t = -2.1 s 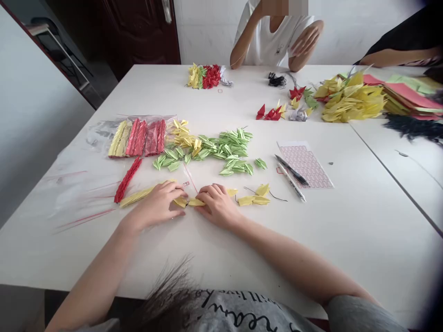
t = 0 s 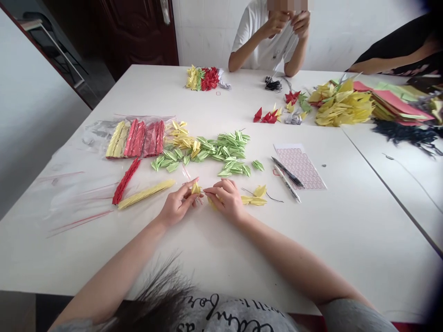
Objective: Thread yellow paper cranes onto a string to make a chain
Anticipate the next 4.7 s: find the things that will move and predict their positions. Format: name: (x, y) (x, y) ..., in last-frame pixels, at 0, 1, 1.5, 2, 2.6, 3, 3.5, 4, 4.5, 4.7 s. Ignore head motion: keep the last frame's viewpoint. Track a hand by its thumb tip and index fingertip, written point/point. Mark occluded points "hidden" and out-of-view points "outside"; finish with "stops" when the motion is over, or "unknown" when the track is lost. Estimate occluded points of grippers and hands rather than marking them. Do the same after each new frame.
chain of yellow paper cranes on string: (216, 199) (222, 199) (225, 196) (223, 197) (224, 198) (230, 204) (228, 202) (226, 202) (223, 200) (222, 200)
thin wire needle: hidden hidden hidden hidden hidden hidden hidden (229, 174) (211, 190) (209, 190)
left hand: (197, 195)/(197, 178) (203, 201)/(208, 205) (212, 195)/(213, 194) (213, 205)/(214, 196) (207, 198)/(208, 192) (207, 199)/(206, 199) (209, 195)/(207, 187) (209, 199)/(208, 193) stops
right hand: (209, 193)/(204, 193) (214, 193)/(209, 193) (219, 186)/(213, 185) (219, 187)/(214, 187) (209, 204)/(208, 205) (243, 187)/(241, 192) (259, 194)/(252, 199) (231, 177)/(230, 172) (217, 190)/(214, 191) (217, 192)/(213, 194)

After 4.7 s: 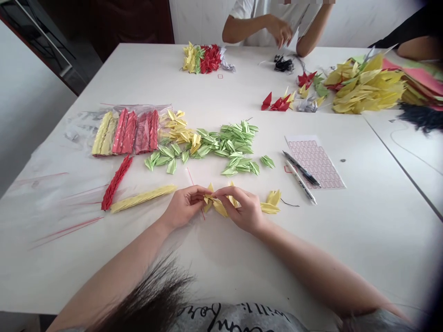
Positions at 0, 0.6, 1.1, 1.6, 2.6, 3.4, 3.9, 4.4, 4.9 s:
right hand: (222, 196)/(216, 198) (219, 190)/(220, 190) (221, 187)/(221, 188) (221, 189)/(221, 189) (222, 188)/(223, 189) (223, 207)/(211, 208) (216, 220)/(205, 226) (213, 222)/(200, 230) (211, 218)/(205, 220)

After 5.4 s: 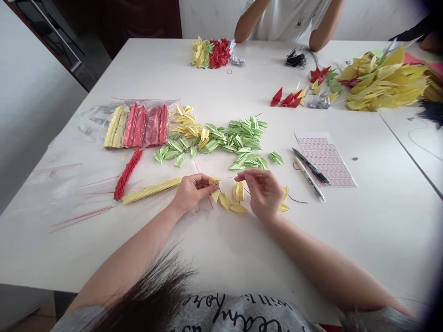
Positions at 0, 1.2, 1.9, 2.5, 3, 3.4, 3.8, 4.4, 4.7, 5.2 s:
thin wire needle: (228, 179) (225, 184) (224, 185) (225, 185) (226, 186) (226, 188) hidden hidden hidden (225, 186)
left hand: (222, 187)/(215, 185) (224, 195)/(227, 190) (225, 198)/(228, 190) (226, 199)/(227, 189) (226, 199)/(226, 189) (224, 199)/(221, 196) (214, 189)/(215, 186) (210, 178)/(209, 164) (212, 179)/(210, 167) (220, 200)/(222, 193)
right hand: (248, 175)/(244, 174) (231, 177)/(228, 177) (227, 176)/(226, 179) (228, 176)/(227, 178) (230, 175)/(228, 178) (230, 175)/(228, 177) (241, 202)/(230, 204) (222, 209)/(213, 209) (224, 208)/(213, 208) (231, 175)/(228, 177)

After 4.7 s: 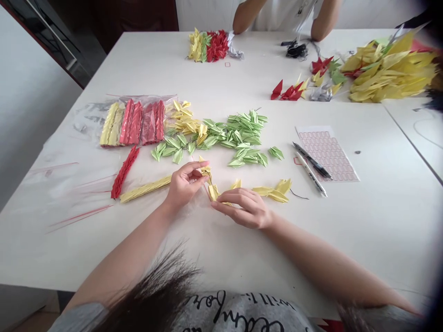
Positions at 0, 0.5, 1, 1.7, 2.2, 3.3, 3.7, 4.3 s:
chain of yellow paper cranes on string: (235, 191) (231, 201) (230, 201) (231, 204) (231, 205) (232, 206) (233, 204) (234, 195)
thin wire needle: hidden (224, 183) (223, 185) hidden hidden hidden (228, 183) (232, 172)
left hand: (211, 176)/(208, 163) (219, 197)/(221, 190) (219, 197)/(223, 190) (219, 199)/(223, 193) (223, 200)/(222, 197) (222, 200)/(221, 198) (223, 196)/(218, 195) (207, 170)/(207, 169)
right hand: (223, 205)/(212, 206) (230, 172)/(227, 173) (227, 174)/(225, 176) (222, 177)/(222, 181) (224, 178)/(224, 181) (225, 179)/(223, 181) (237, 172)/(234, 173) (240, 175)/(232, 175)

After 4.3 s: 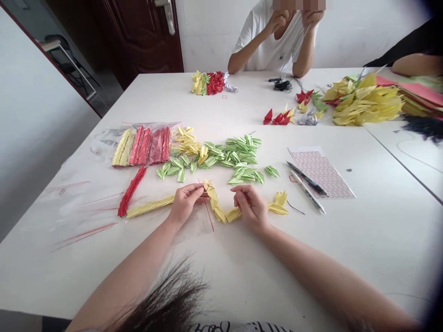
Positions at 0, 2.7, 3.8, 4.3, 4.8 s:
thin wire needle: (232, 190) (246, 197) stops
left hand: (209, 188)/(209, 187) (208, 187)/(210, 186) (213, 202)/(221, 196) (212, 199)/(219, 192) (209, 198)/(218, 193)
right hand: (239, 193)/(232, 193) (219, 319)/(215, 320) (225, 200)/(222, 191) (224, 206)/(218, 205) (224, 211)/(215, 208)

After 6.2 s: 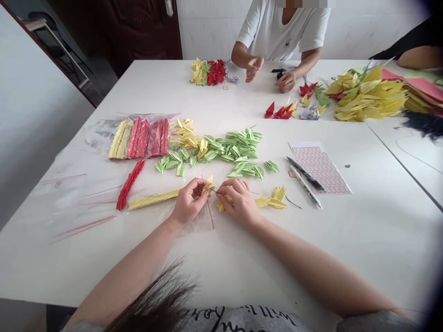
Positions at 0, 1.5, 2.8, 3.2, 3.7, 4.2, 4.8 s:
left hand: (213, 191)/(210, 188) (211, 194)/(212, 199) (214, 191)/(210, 195) (216, 191)/(211, 195) (212, 186)/(208, 195) (210, 188)/(205, 193) (197, 180)/(193, 183)
right hand: (219, 193)/(217, 193) (226, 194)/(223, 191) (223, 194)/(225, 185) (221, 196)/(219, 187) (215, 195)/(214, 197) (226, 188)/(227, 192) (229, 185)/(229, 180)

